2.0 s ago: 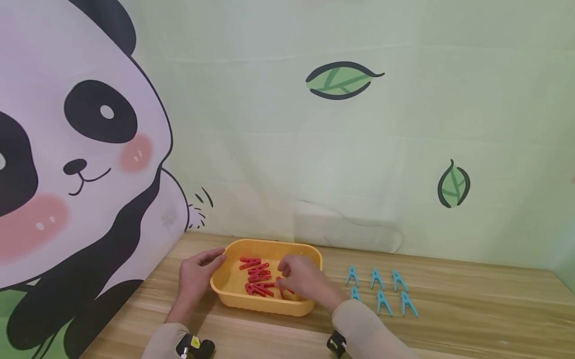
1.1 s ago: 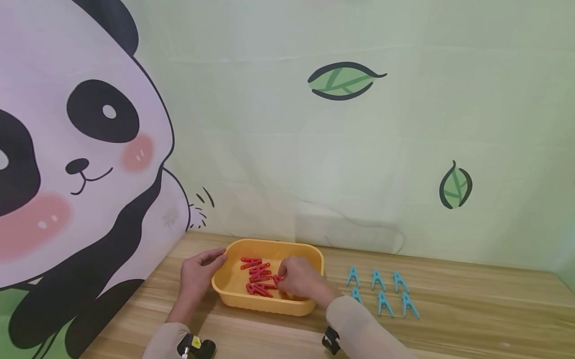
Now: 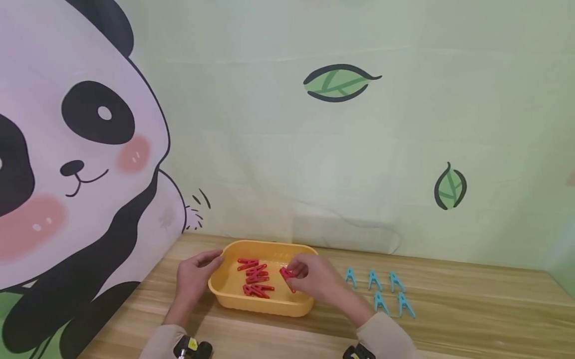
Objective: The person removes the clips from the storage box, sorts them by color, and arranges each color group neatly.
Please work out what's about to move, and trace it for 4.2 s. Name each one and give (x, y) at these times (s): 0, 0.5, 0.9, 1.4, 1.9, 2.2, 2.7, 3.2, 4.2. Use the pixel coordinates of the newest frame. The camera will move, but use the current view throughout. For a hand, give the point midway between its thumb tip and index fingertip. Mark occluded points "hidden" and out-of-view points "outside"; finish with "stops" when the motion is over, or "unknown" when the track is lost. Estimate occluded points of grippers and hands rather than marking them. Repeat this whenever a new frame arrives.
red plastic clip: (288, 278) (312, 283) (335, 293) (351, 310) (358, 324) stops
right hand: (285, 271) (306, 277) (327, 287) (342, 301) (349, 312) (349, 312) (352, 317) (348, 313) (330, 287)

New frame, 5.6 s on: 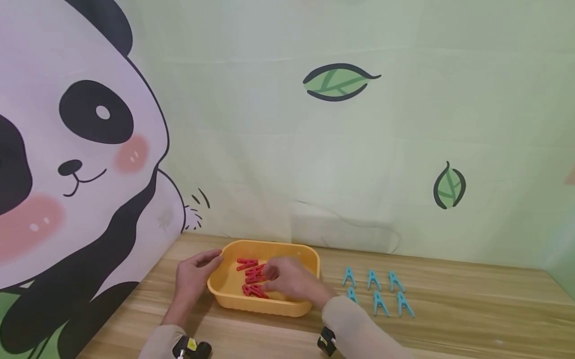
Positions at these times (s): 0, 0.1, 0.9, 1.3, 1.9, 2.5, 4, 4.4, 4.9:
red plastic clip: (258, 288) (258, 288) (257, 286) (257, 284) (261, 273) (276, 275) (345, 296) (364, 304) (377, 323)
right hand: (262, 275) (260, 277) (260, 280) (259, 278) (262, 271) (275, 270) (337, 288) (355, 298) (368, 315)

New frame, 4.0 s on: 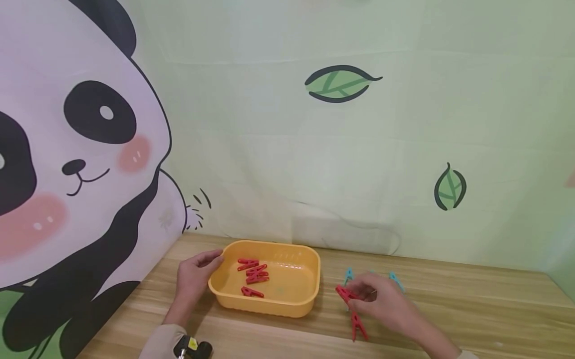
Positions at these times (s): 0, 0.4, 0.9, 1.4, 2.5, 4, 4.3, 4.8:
red plastic clip: (346, 296) (364, 305) (378, 324) (384, 331) stops
right hand: (337, 288) (356, 298) (369, 315) (374, 322) (376, 317) (321, 276) (291, 273) (267, 273)

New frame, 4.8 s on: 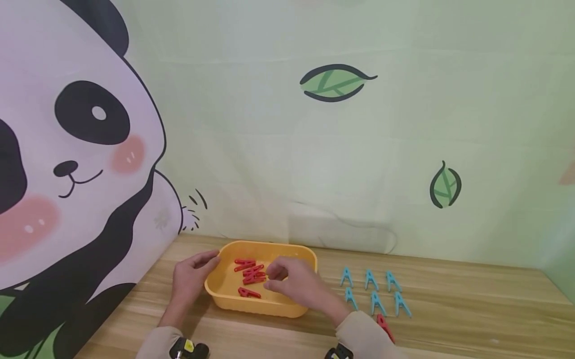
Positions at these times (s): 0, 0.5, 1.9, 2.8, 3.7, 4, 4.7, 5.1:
red plastic clip: (249, 293) (249, 293) (250, 289) (252, 272) (284, 274) (303, 277) (342, 288) (360, 294)
right hand: (263, 273) (254, 279) (252, 283) (253, 269) (282, 268) (299, 271) (334, 280) (351, 287)

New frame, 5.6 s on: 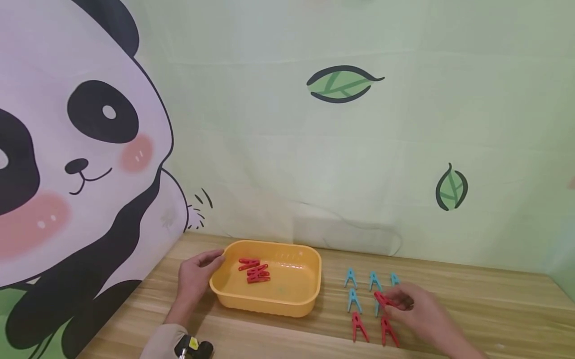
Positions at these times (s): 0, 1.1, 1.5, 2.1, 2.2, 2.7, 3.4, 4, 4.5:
red plastic clip: (383, 302) (414, 332) stops
right hand: (373, 294) (402, 321) (401, 320) (400, 318) (400, 318) (399, 318) (400, 315) (375, 282) (329, 266)

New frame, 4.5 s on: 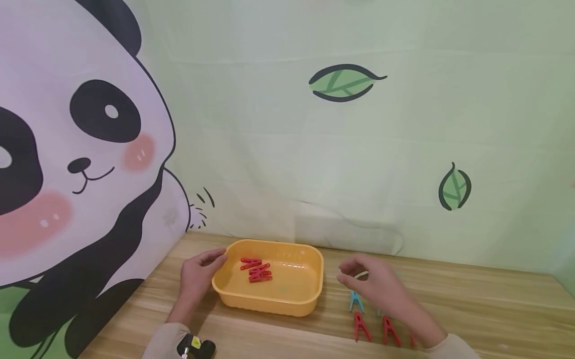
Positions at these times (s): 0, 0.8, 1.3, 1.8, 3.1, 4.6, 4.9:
red plastic clip: (261, 279) (261, 279) (261, 279) (261, 279) (263, 283) (289, 272) (303, 277)
right hand: (331, 266) (279, 265) (265, 265) (257, 269) (262, 276) (283, 267) (295, 271)

